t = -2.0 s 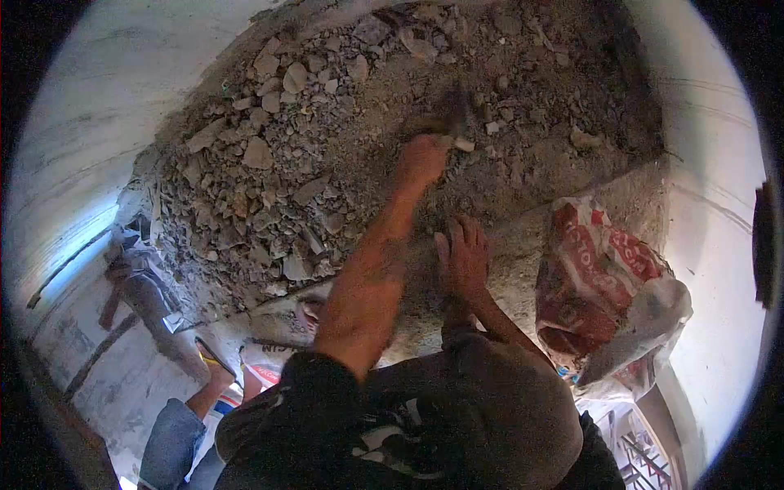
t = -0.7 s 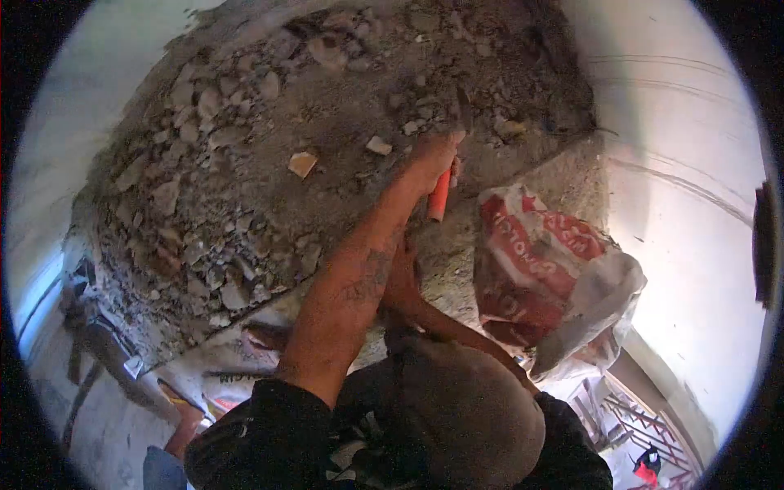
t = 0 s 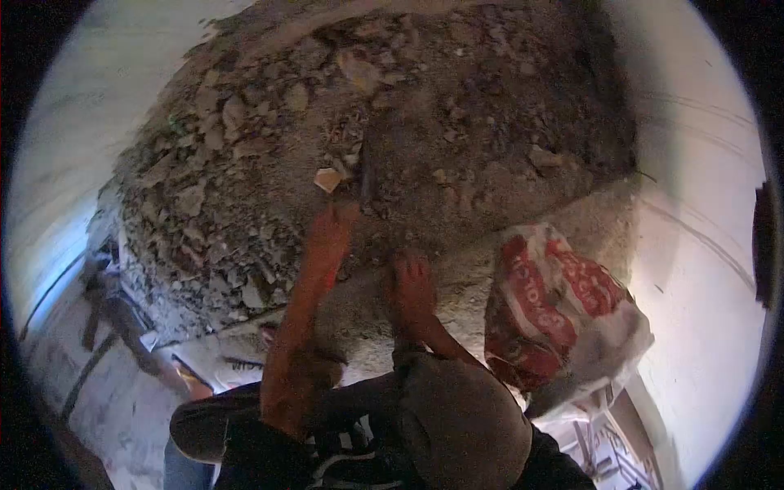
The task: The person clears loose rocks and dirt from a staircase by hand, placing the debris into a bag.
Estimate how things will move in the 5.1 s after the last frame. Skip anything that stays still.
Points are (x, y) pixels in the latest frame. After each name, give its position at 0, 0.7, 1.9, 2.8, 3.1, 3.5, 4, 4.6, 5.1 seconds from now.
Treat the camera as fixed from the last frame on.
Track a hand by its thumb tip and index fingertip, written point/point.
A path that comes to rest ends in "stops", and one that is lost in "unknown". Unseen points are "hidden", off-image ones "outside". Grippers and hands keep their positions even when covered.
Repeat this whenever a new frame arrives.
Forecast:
trowel with orange handle: (355, 202) (285, 323) (275, 315) (254, 291) (276, 290) (251, 301) (261, 283) (288, 291) (263, 287)
left hand: (352, 214)/(345, 214) (268, 333)/(273, 323) (271, 322)/(257, 313) (243, 296)/(235, 294) (273, 301)/(269, 291) (239, 306)/(226, 296) (249, 288)/(241, 286) (290, 288)/(276, 287) (262, 294)/(260, 296)
right hand: (390, 286)/(396, 265) (390, 275)/(400, 252) stops

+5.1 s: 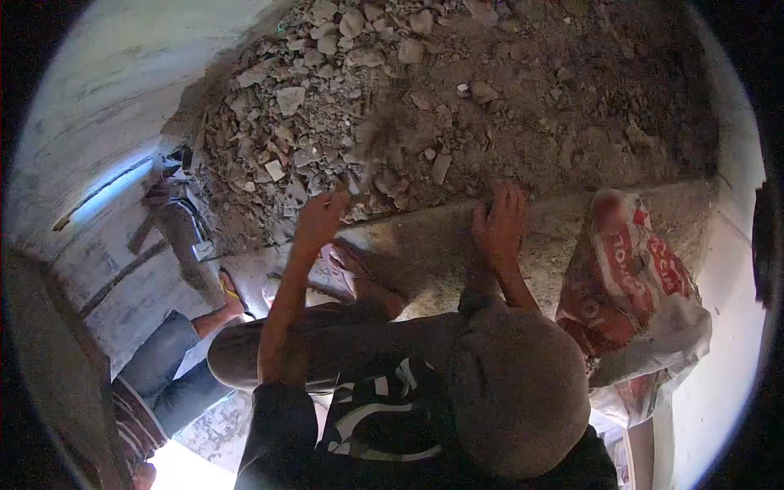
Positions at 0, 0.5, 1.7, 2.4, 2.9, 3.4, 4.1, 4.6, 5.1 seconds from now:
trowel with orange handle: (353, 184) (370, 224) (379, 178) stops
long thin broken tile strips: hidden hidden hidden (347, 157) (358, 140) (388, 146) (474, 140) hidden hidden
left hand: (346, 196)/(341, 202) (343, 230)/(332, 225) (309, 161)/(310, 154) (322, 167)/(315, 163) (346, 168)/(337, 160) (388, 181)/(393, 160) (452, 173)/(464, 137) (611, 296)/(651, 232) (358, 143)/(362, 125)
right hand: (482, 205)/(498, 180) (482, 205)/(498, 184) (326, 167)/(314, 147) (363, 166)/(386, 164) (372, 121)/(380, 135) (396, 102)/(391, 117) (516, 83)/(488, 77) unknown

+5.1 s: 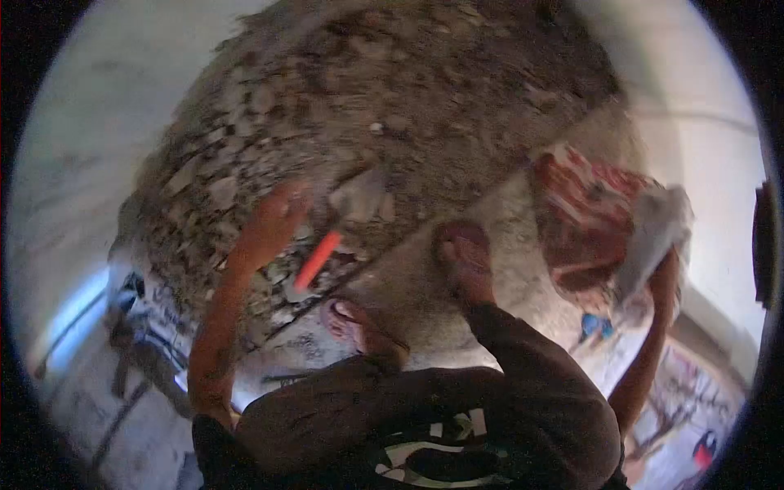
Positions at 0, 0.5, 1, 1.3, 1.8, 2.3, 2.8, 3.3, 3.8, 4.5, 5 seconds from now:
trowel with orange handle: (339, 227) (336, 228) (396, 244) (333, 263) (247, 306) (166, 328) (297, 301) (218, 344) (230, 342) (315, 205) (222, 331)
left hand: (306, 203)/(302, 187) (340, 259)/(325, 240) (385, 267)/(386, 257) (335, 287)/(329, 278) (260, 321)/(253, 312) (179, 335)/(179, 329) (301, 321)/(292, 314) (228, 345)/(221, 347) (238, 350)/(233, 345) (309, 237)/(310, 232) (215, 332)/(211, 329)
right hand: (646, 240)/(652, 218) (437, 239)/(443, 230) (498, 276)/(489, 254) (465, 196)/(455, 178) (450, 170)/(442, 159) (520, 172)/(513, 163) (519, 218)/(515, 214) (522, 221)/(518, 219) (532, 242)/(524, 236) (443, 265)/(433, 234) (452, 257)/(448, 226)

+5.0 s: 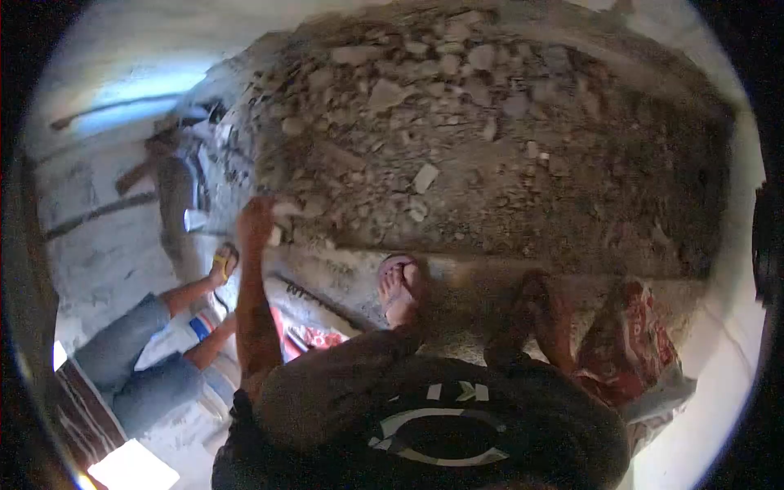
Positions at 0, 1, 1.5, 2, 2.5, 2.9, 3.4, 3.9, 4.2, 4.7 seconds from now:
trowel with orange handle: (279, 208) (565, 135) (375, 147) (533, 164) (605, 164) (520, 150) (274, 152) (312, 128) (318, 133) (298, 145)
left hand: (271, 203)/(268, 198) (582, 130)/(567, 135) (384, 162)/(376, 165) (554, 162)/(532, 154) (598, 176)/(581, 170) (512, 160)/(497, 162) (271, 178)/(269, 167) (301, 133)/(294, 146) (314, 138)/(303, 143) (287, 162)/(280, 165)
right hand: (530, 304)/(544, 278) (521, 299)/(536, 267) (578, 255)/(596, 237) (591, 249)/(607, 243) (583, 254)/(599, 248) (589, 254)/(601, 248) (600, 136)/(606, 139) (602, 127)/(611, 138) (595, 128)/(612, 130) (572, 150)/(575, 155)

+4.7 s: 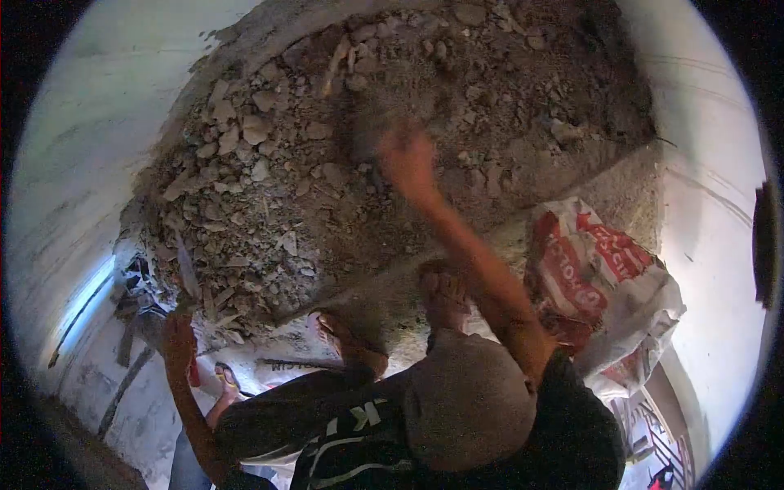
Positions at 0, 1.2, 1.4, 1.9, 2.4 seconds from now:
trowel with orange handle: (186, 300) (241, 271) (204, 326) (451, 112) (340, 112)
left hand: (188, 318)/(187, 321) (245, 282)/(241, 269) (205, 305)/(199, 294) (443, 129)/(430, 136) (337, 129)/(324, 124)
right hand: (379, 139)/(393, 134) (447, 213)/(461, 189) (472, 204)/(491, 180) (474, 194)/(495, 174) (476, 194)/(495, 179)

